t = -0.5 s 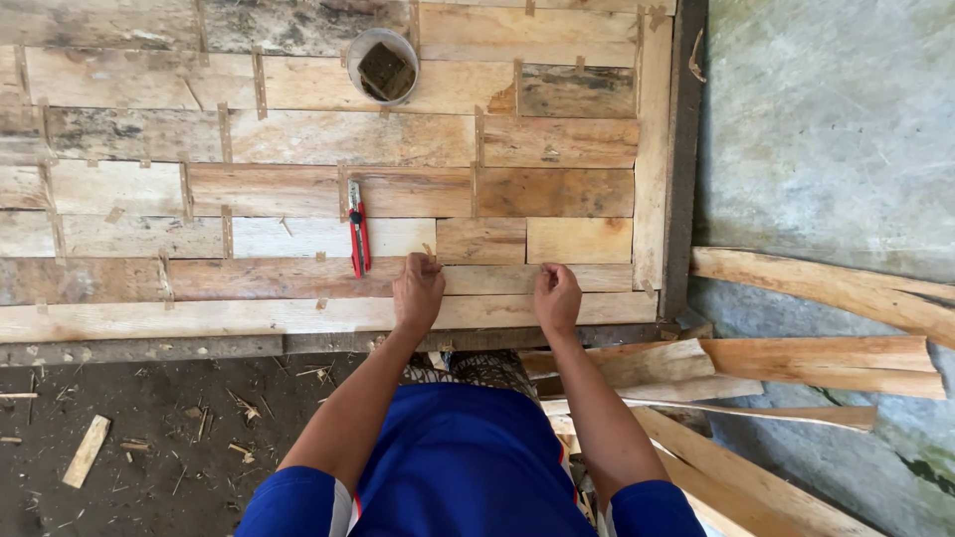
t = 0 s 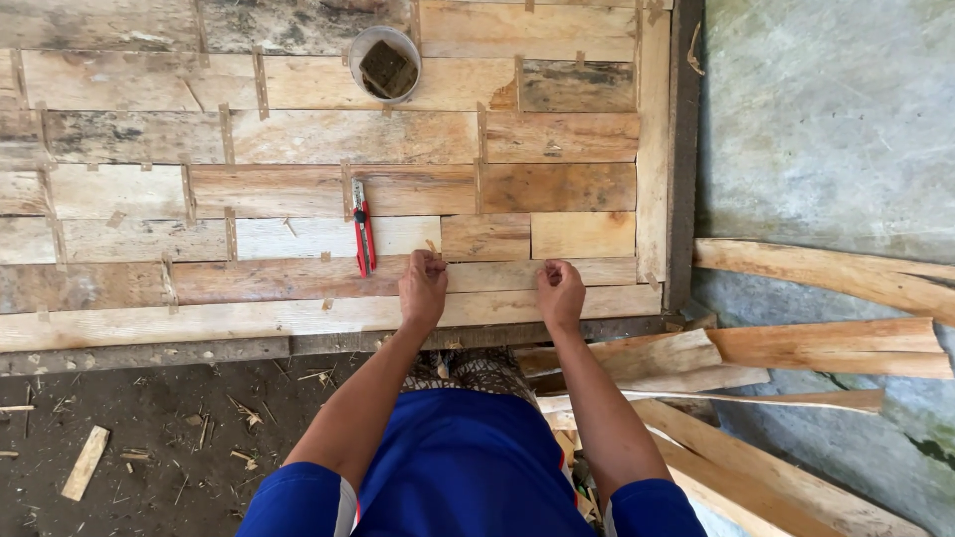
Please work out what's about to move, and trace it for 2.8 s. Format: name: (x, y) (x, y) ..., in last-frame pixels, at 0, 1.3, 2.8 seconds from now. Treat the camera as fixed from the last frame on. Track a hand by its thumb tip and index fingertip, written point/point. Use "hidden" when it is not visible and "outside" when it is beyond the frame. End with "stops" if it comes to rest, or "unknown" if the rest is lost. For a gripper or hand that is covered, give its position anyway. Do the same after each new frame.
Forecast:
right hand: (539, 269)/(548, 264) (532, 253)/(533, 250) (526, 263)/(537, 253)

